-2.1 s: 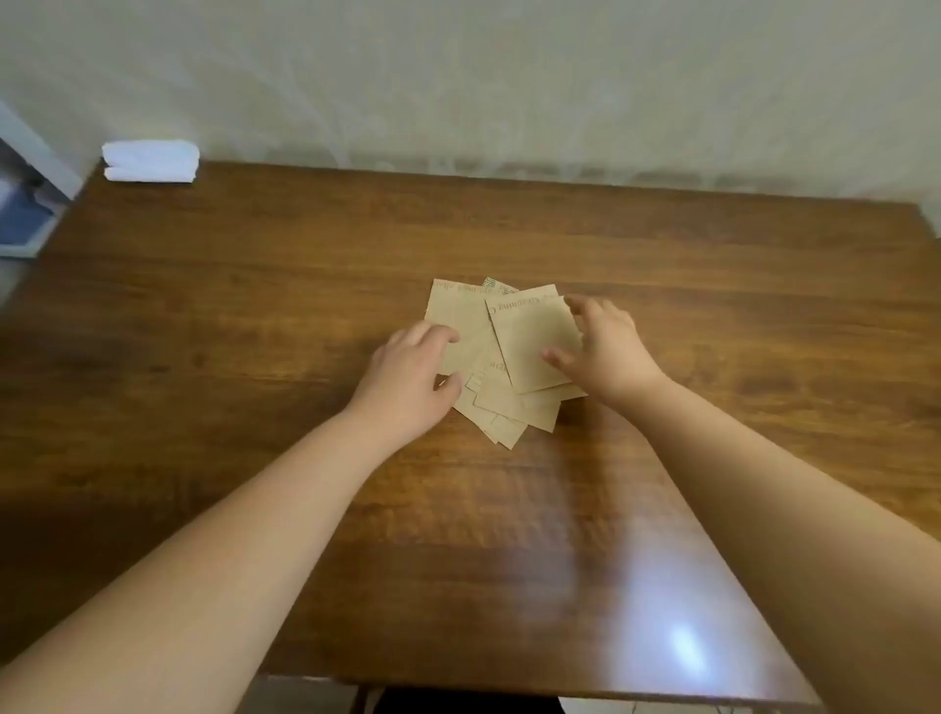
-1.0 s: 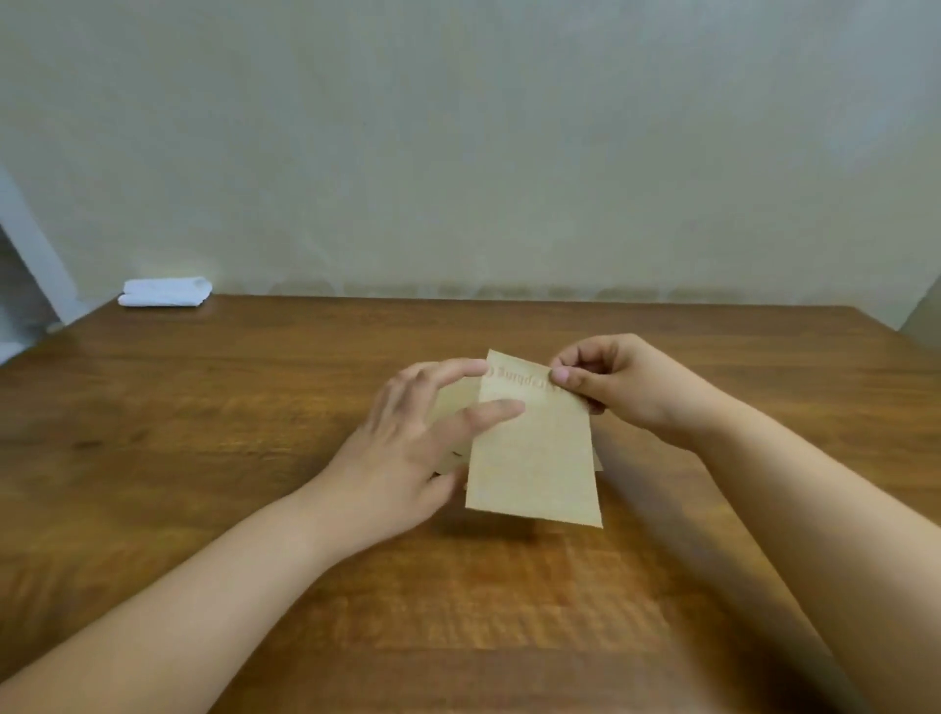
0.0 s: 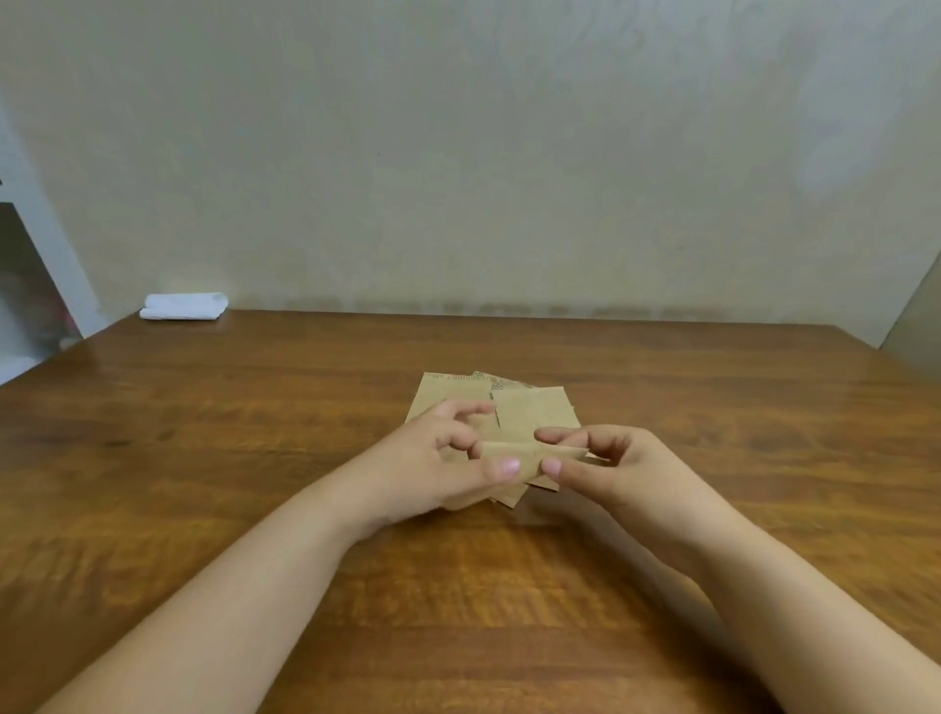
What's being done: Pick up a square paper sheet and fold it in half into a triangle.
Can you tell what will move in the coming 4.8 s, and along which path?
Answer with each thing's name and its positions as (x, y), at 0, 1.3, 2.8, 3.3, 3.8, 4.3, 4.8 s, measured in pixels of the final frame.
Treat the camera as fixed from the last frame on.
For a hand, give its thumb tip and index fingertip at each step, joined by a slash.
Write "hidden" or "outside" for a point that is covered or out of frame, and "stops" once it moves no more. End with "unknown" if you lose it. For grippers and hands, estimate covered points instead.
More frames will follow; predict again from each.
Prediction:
brown printed paper sheet: (526, 462) (506, 487) (504, 481) (498, 471) (497, 476) (502, 471) (509, 411)
left hand: (529, 467)/(508, 478) (517, 465)/(516, 433) (519, 457)/(526, 423) (506, 445)/(504, 408) (504, 442)/(512, 414) (504, 444)/(511, 416) (512, 371)/(522, 347)
right hand: (540, 471)/(542, 474) (585, 445)/(581, 450) (585, 427)/(567, 439) (593, 430)/(572, 433) (588, 431)/(571, 437) (598, 422)/(583, 438) (600, 354)/(585, 363)

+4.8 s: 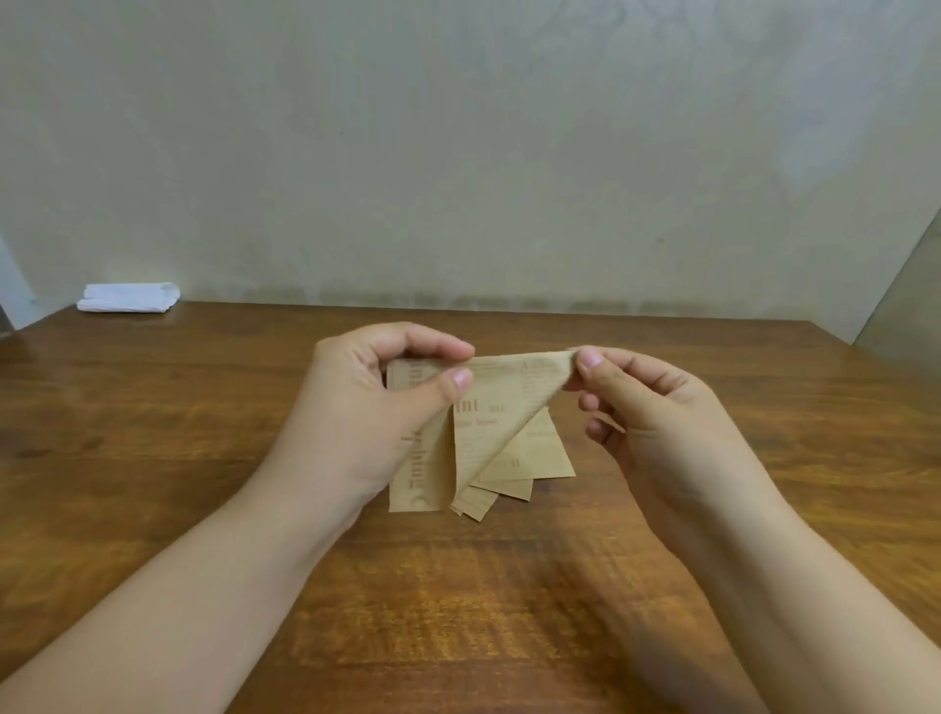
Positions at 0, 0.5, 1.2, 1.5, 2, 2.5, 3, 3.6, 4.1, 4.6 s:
brown printed paper sheet: (469, 420) (474, 409) (474, 424) (464, 412) (463, 410) (465, 417) (442, 469) (471, 551) (458, 561) (454, 564)
left hand: (475, 374)/(484, 347) (475, 373)/(479, 339) (481, 383)/(484, 353) (466, 371)/(457, 319) (463, 366)/(461, 343) (462, 380)/(467, 354) (463, 436)/(464, 403) (469, 507)/(489, 464) (474, 516)/(479, 527) (478, 510)/(489, 514)
right hand: (573, 355)/(556, 364) (565, 352)/(549, 357) (575, 346)/(562, 371) (527, 379)/(530, 405) (539, 380)/(528, 403) (533, 375)/(525, 400) (536, 445)/(543, 460) (504, 534)/(530, 539) (514, 530)/(481, 539) (558, 597)/(480, 571)

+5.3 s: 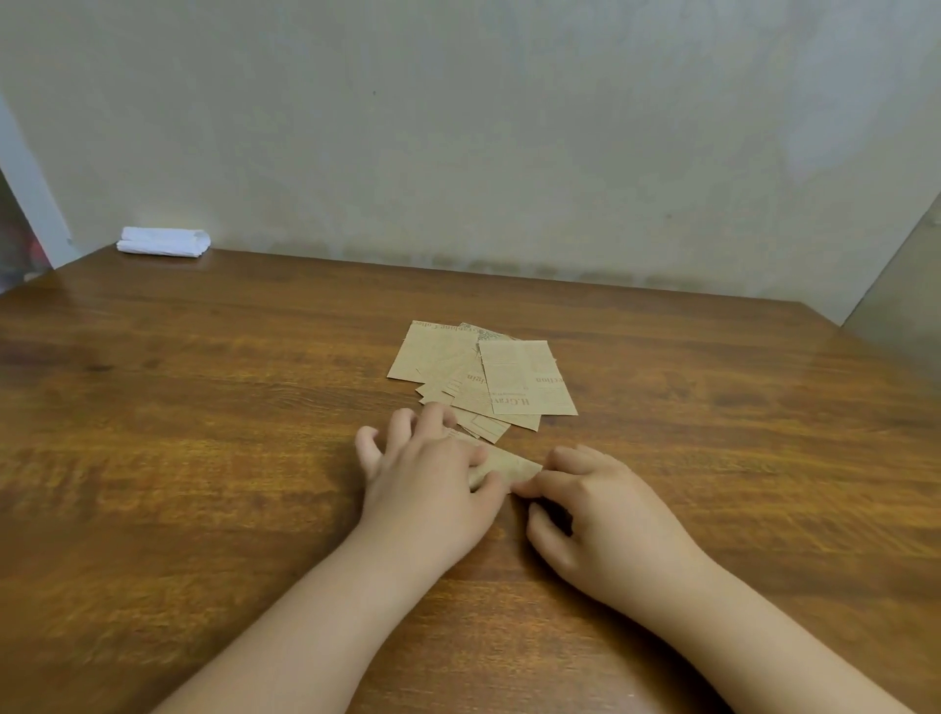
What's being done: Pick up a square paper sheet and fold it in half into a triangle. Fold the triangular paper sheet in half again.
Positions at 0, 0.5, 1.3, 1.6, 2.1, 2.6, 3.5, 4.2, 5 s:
brown printed paper sheet: (488, 464) (484, 466) (473, 468) (470, 466) (451, 468) (466, 456) (465, 473) (462, 458) (478, 420)
left hand: (503, 458)/(492, 440) (505, 471)/(489, 436) (494, 475)/(496, 443) (477, 470)/(469, 412) (420, 467)/(410, 423) (471, 470)/(469, 481) (413, 481)/(415, 488) (419, 476)/(418, 478) (463, 388)/(467, 368)
right hand: (529, 506)/(507, 498) (512, 476)/(535, 493) (503, 484)/(509, 488) (491, 471)/(522, 492) (491, 470)/(516, 493) (470, 484)/(482, 488) (559, 484)/(571, 514) (504, 457)/(515, 443) (527, 378)/(518, 391)

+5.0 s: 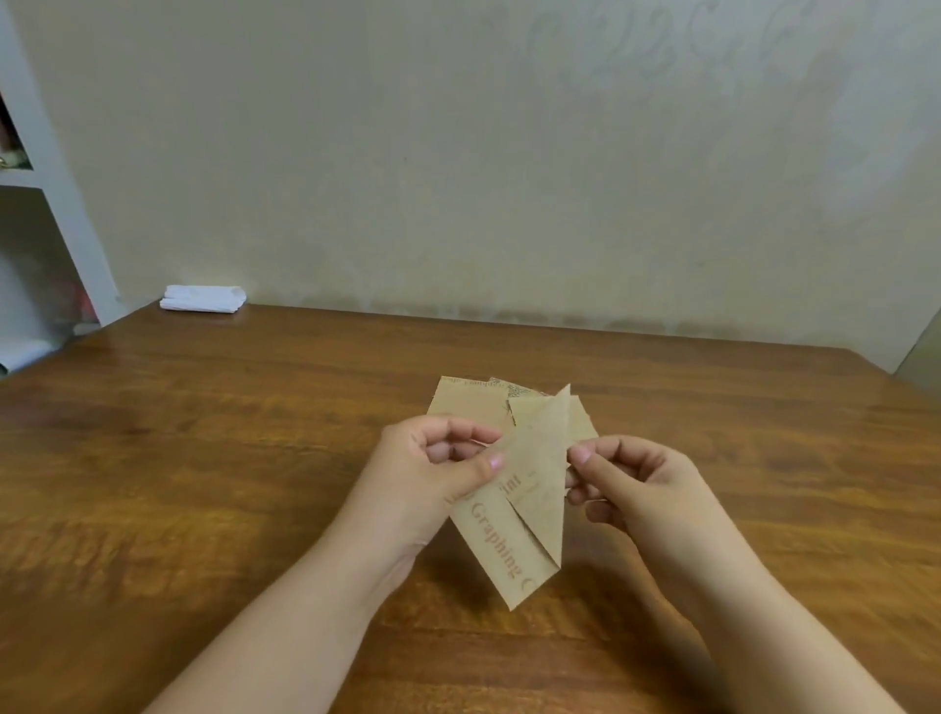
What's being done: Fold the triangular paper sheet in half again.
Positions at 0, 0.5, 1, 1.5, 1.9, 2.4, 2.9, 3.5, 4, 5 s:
brown printed paper sheet: (516, 498) (519, 499) (524, 497) (550, 488) (540, 462) (551, 444) (577, 534) (601, 572) (548, 482) (553, 479)
left hand: (500, 463)/(503, 442) (488, 476)/(483, 458) (486, 500)/(478, 473) (506, 488)/(528, 468) (477, 495)/(532, 479) (537, 491)/(527, 451) (546, 530)/(556, 490) (561, 547)/(584, 516) (524, 487)/(517, 452) (530, 503)/(531, 483)
right hand: (567, 452)/(558, 466) (544, 480)/(541, 492) (588, 522)/(555, 473) (585, 534)/(573, 478) (604, 515)/(592, 485) (601, 498)/(624, 502) (577, 465)/(564, 464) (592, 462)/(590, 478) (548, 510)/(553, 528) (572, 501)/(562, 518)

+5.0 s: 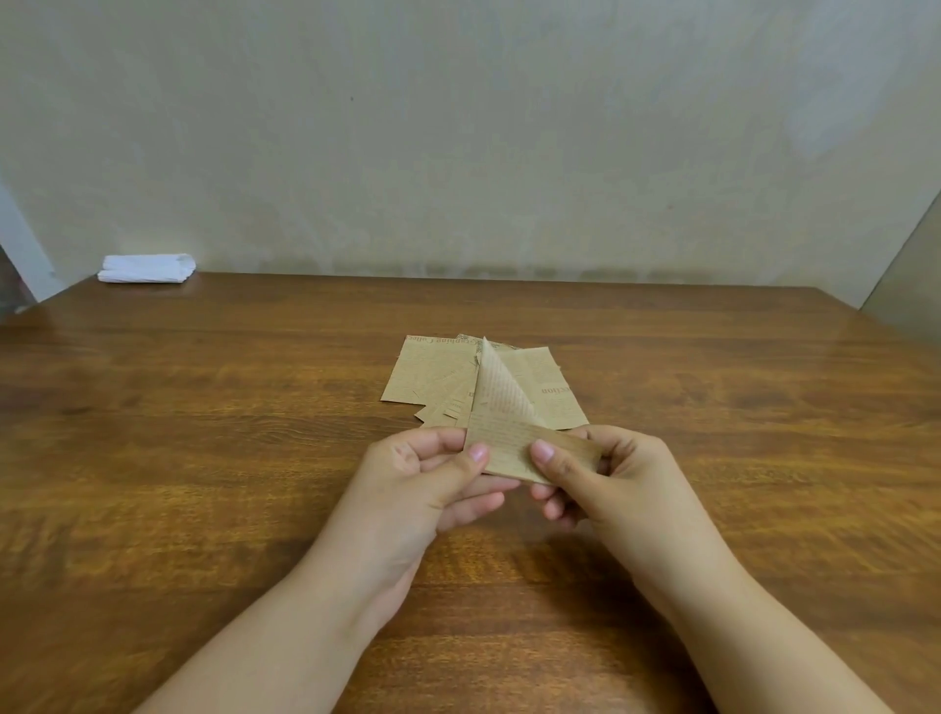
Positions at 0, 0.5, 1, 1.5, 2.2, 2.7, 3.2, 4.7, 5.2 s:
brown printed paper sheet: (515, 427) (509, 442) (502, 449) (486, 518) (483, 524) (488, 522) (493, 525) (484, 522) (485, 521)
left hand: (491, 453)/(494, 434) (499, 474)/(487, 436) (483, 473)/(449, 413) (468, 519)/(491, 472) (467, 521)/(503, 485) (473, 527)/(501, 489) (480, 528)/(499, 493) (482, 542)/(480, 544) (457, 545)/(485, 534)
right hand: (532, 447)/(525, 465) (525, 465)/(519, 465) (538, 470)/(536, 476) (512, 519)/(522, 529) (506, 572)/(482, 565) (521, 608)/(469, 568) (507, 537)/(527, 549) (489, 536)/(518, 556) (488, 535)/(523, 547)

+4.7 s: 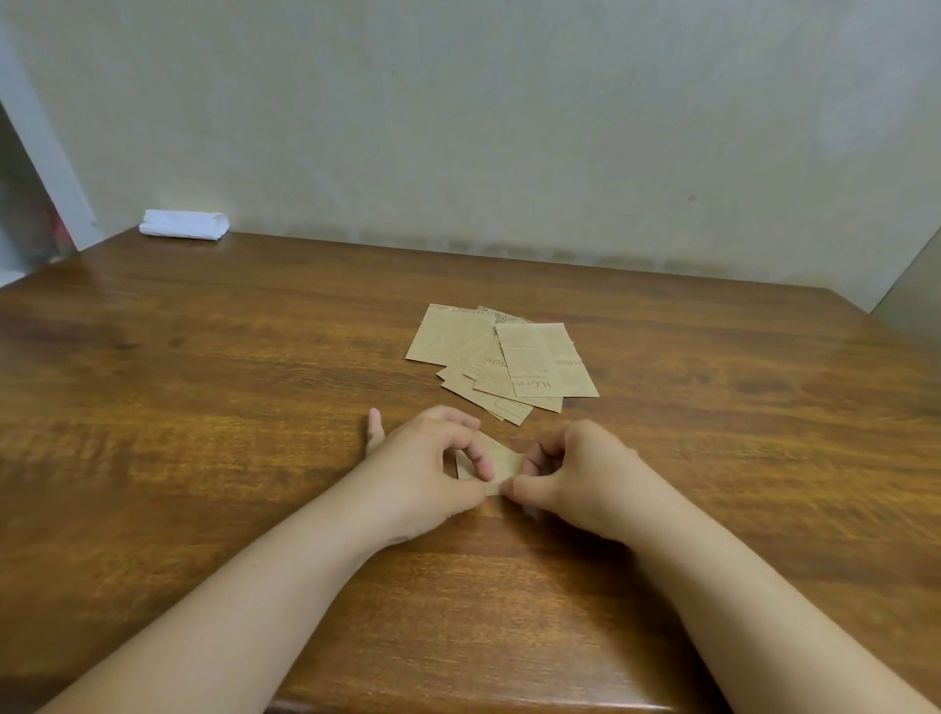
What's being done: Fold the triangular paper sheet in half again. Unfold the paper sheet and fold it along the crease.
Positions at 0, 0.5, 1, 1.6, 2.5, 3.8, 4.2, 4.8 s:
brown printed paper sheet: (498, 467) (499, 466) (507, 468) (513, 458) (519, 347) (527, 338) (527, 358) (494, 355)
left hand: (495, 485)/(494, 484) (473, 485)/(499, 477) (471, 487)/(500, 477) (475, 460)/(487, 389) (502, 356)/(514, 311) (549, 372)/(528, 361) (550, 409)/(522, 376) (538, 361)/(493, 315)
right hand: (502, 480)/(527, 498) (500, 480)/(532, 492) (577, 478)/(596, 483) (534, 488)/(537, 482) (546, 402)/(530, 377) (543, 391)/(571, 328) (523, 422)/(559, 339) (544, 364)/(537, 390)

